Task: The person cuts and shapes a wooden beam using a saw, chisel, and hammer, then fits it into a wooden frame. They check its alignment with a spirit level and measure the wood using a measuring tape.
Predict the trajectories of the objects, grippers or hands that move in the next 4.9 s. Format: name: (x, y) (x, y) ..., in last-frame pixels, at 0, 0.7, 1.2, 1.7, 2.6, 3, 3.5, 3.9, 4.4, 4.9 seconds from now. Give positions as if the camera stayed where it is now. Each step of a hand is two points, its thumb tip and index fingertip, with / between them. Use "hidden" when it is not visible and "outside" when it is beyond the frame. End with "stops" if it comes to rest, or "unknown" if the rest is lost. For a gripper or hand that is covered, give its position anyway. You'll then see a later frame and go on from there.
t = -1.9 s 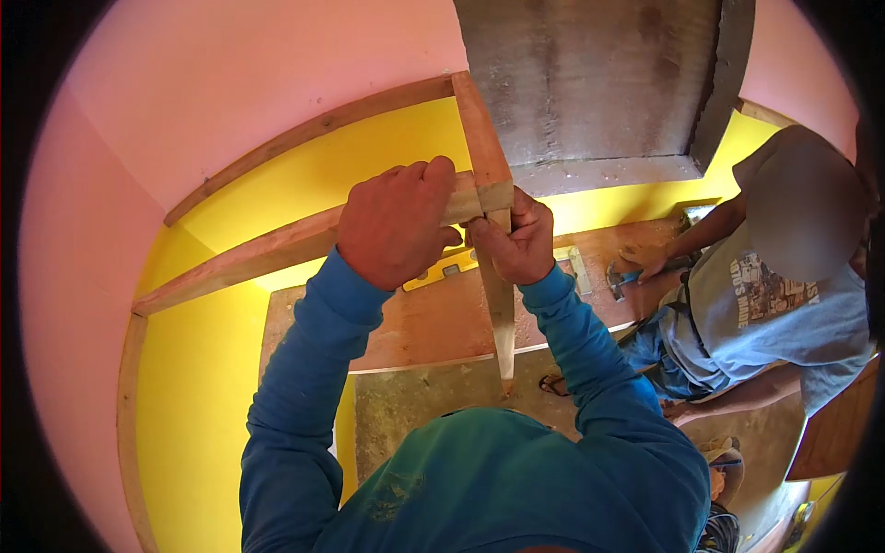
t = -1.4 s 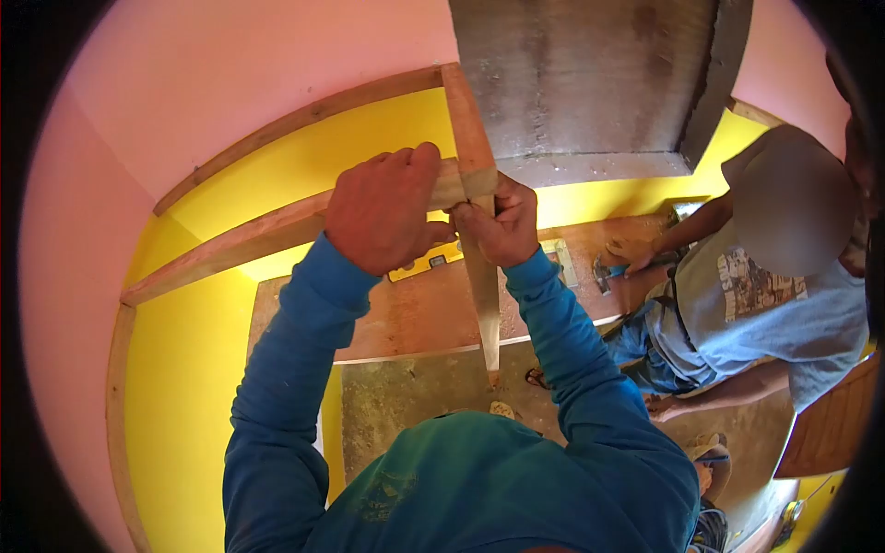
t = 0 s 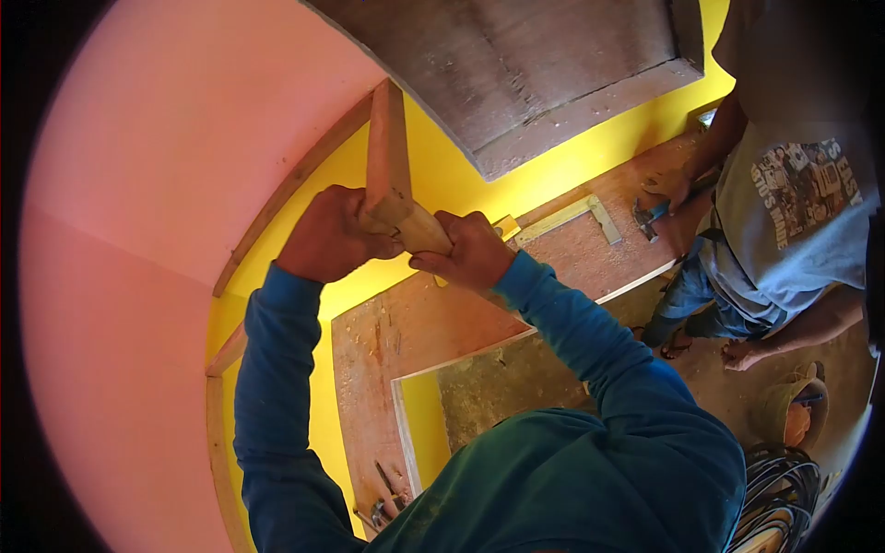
long wooden support post: (429, 239) (436, 249) (486, 284) stops
left hand: (393, 251)/(386, 227) (398, 251)/(384, 228) (400, 261)/(373, 200) (397, 425)/(364, 379) (448, 477)/(444, 468) (462, 466)/(462, 464) (492, 449)/(487, 449) (497, 470)/(499, 471) (483, 476)/(485, 479) (476, 467)/(478, 469)
right hand: (416, 265)/(426, 234) (403, 219)/(405, 208) (430, 99)/(422, 101) (501, 212)/(470, 165) (404, 464)/(395, 438) (515, 437)/(524, 426) (551, 276)/(538, 245) (437, 68)/(438, 71) (401, 72)/(397, 86) (410, 62)/(420, 63)

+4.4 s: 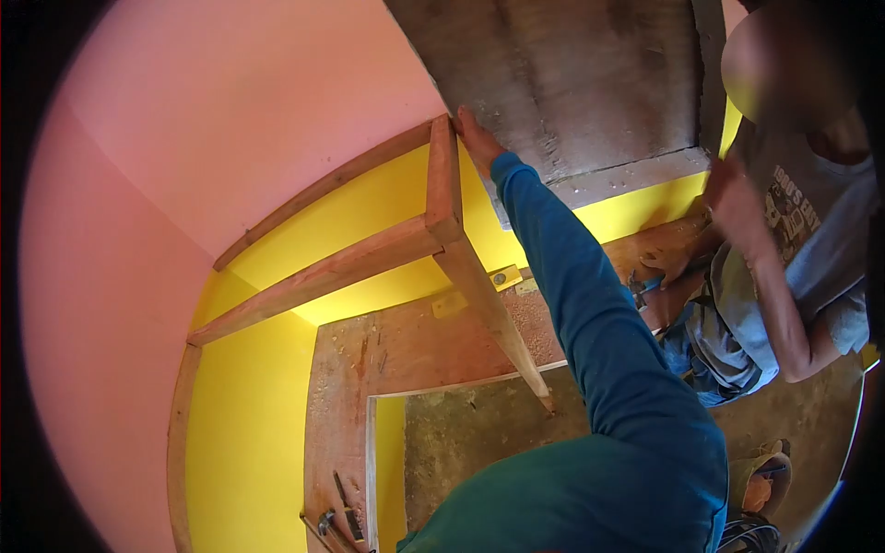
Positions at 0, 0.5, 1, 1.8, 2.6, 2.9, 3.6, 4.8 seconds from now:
left hand: (441, 504)/(443, 507) (437, 494)/(438, 497) (441, 504)/(444, 507) (443, 499)/(445, 502) (450, 485)/(451, 487) (452, 491)/(453, 493) (457, 499)/(460, 502) (448, 500)/(451, 503)
right hand: (460, 111)/(450, 122) (472, 105)/(477, 107) (459, 97)/(458, 103) (449, 117)/(443, 112) (473, 320)/(460, 220) (481, 429)/(441, 319) (521, 450)/(522, 443) (455, 92)/(450, 103)

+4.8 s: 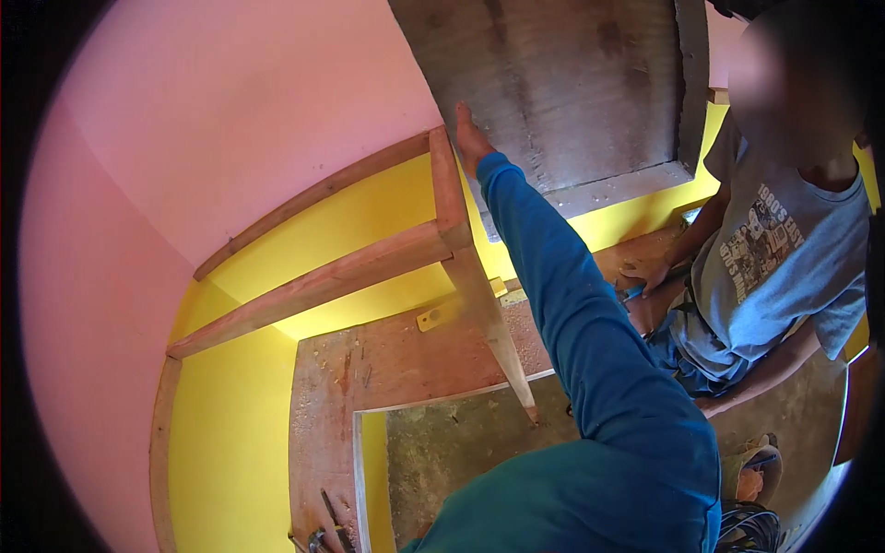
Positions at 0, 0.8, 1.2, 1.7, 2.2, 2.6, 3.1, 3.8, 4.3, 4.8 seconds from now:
yellow spirit level: (447, 312) (447, 312) (447, 312) (447, 312) (447, 312) (457, 310) (522, 287) (456, 474) (537, 382) (549, 315)
left hand: (443, 513)/(445, 515) (444, 523)/(444, 525) (459, 523)/(455, 524) (482, 483)/(480, 479) (470, 523)/(464, 528) (491, 552)/outside (463, 444)/(459, 421) (544, 329)/(527, 286) (518, 361)/(508, 319) (521, 272)/(504, 259)
right hand: (456, 102)/(446, 113) (462, 123)/(458, 130) (549, 359)/(548, 354) (572, 403)/(579, 397) (505, 307)/(502, 282) (482, 302)/(478, 289) (572, 297)/(572, 305) (536, 371)/(547, 329) (530, 353)/(500, 348) (538, 273)/(506, 264)

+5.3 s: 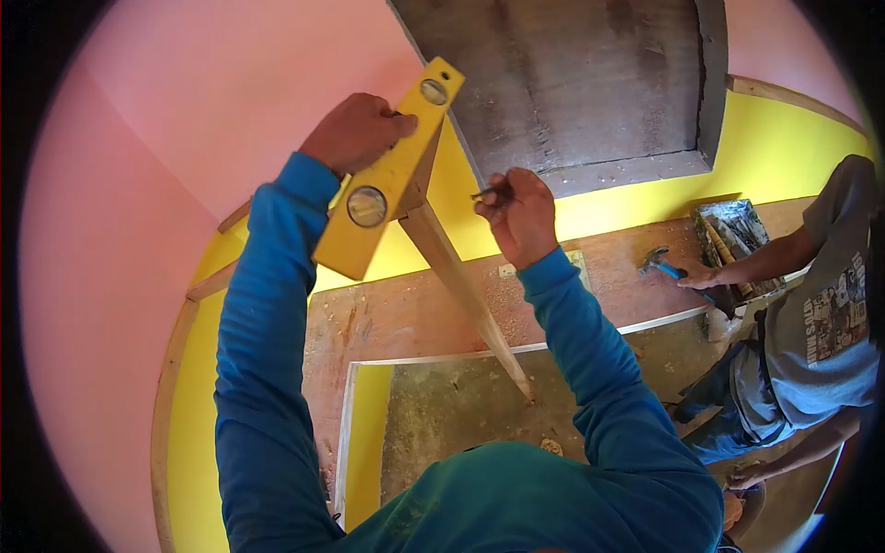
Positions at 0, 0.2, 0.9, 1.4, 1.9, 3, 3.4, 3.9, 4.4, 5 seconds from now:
yellow spirit level: (393, 163) (382, 155) (407, 131) (377, 137) (385, 160) (379, 167) (380, 167) (395, 152) (398, 146) (395, 154)
small dark nail: (485, 194) hidden hidden hidden (513, 191) (537, 272) hidden hidden hidden hidden
left hand: (409, 126)/(392, 134) (398, 124)/(373, 129) (411, 96)/(418, 112) (383, 166)/(376, 145) (377, 157)/(374, 162) (368, 160)/(379, 153) (362, 146)/(361, 142) (365, 196)/(353, 171) (385, 180)/(370, 156) (396, 288)/(347, 277)
right hand: (511, 173)/(506, 177) (529, 212)/(526, 217) (469, 153)/(468, 164) (426, 112)/(426, 122) (510, 202)/(503, 199) (534, 283)/(531, 283) (542, 301)/(539, 288) (524, 302)/(520, 295) (521, 315)/(518, 310) (528, 316)/(530, 315)

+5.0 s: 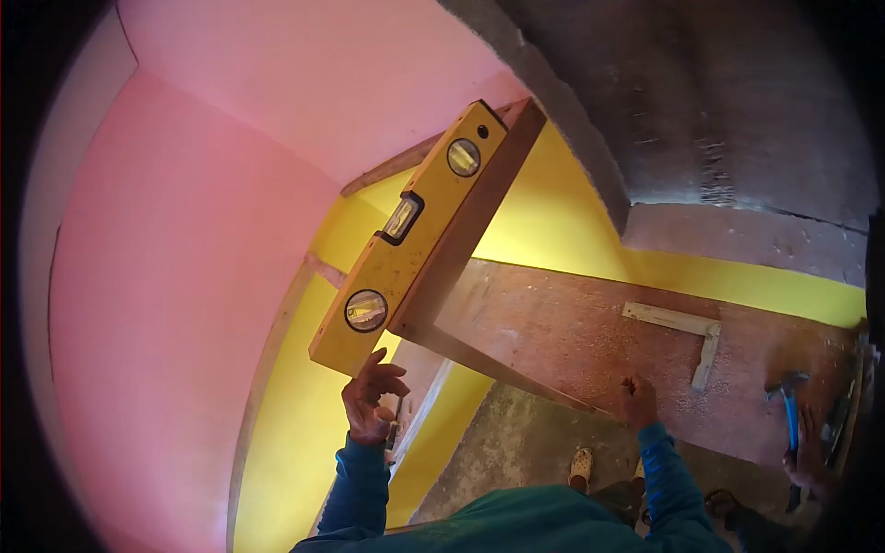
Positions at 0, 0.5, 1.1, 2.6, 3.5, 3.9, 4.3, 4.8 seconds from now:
left hand: (379, 419)/(379, 351) (344, 423)/(335, 333) (521, 385)/(499, 336) (512, 366)/(494, 354) (514, 366)/(495, 358) (514, 367)/(493, 358) stops
right hand: (621, 388)/(625, 386) (520, 379)/(533, 341) (533, 350)/(541, 326) (558, 417)/(569, 418) stops

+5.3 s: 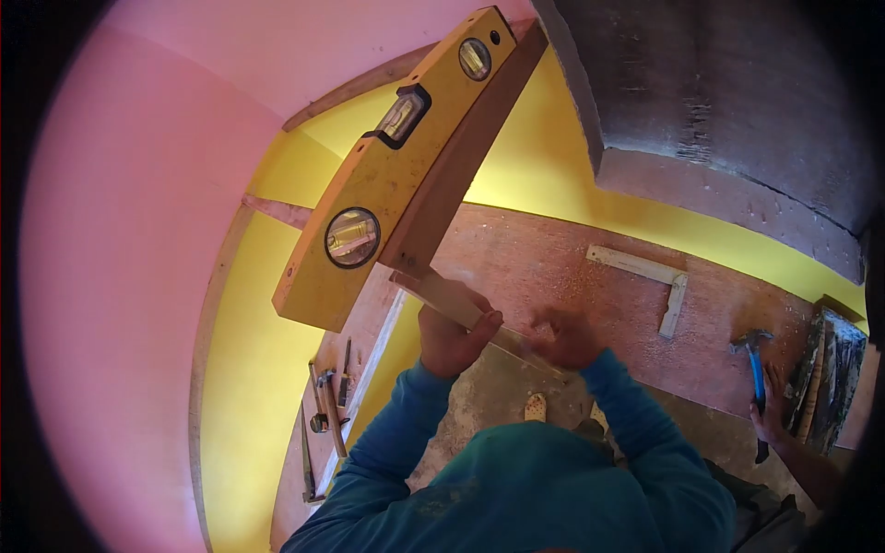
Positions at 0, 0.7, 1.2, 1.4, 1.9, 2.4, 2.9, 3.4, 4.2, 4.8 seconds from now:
long wooden support post: (467, 312) (474, 324) (482, 335) (470, 327) (450, 341) (453, 333) (450, 327) (453, 317) (458, 317) (461, 323)
left hand: (490, 315)/(470, 302) (502, 315)/(488, 276) (502, 316)/(486, 281) (497, 323)/(479, 293) (487, 341)/(475, 335) (487, 337)/(478, 313) (490, 334)/(477, 314) (497, 329)/(481, 323) (496, 321)/(482, 318) (491, 333)/(483, 327)
right hand: (524, 351)/(528, 315) (421, 283)/(414, 265) (419, 276)/(411, 223) (419, 280)/(405, 223) (423, 293)/(412, 219) (432, 285)/(416, 284) (429, 281)/(414, 228) (433, 266)/(415, 224) stops

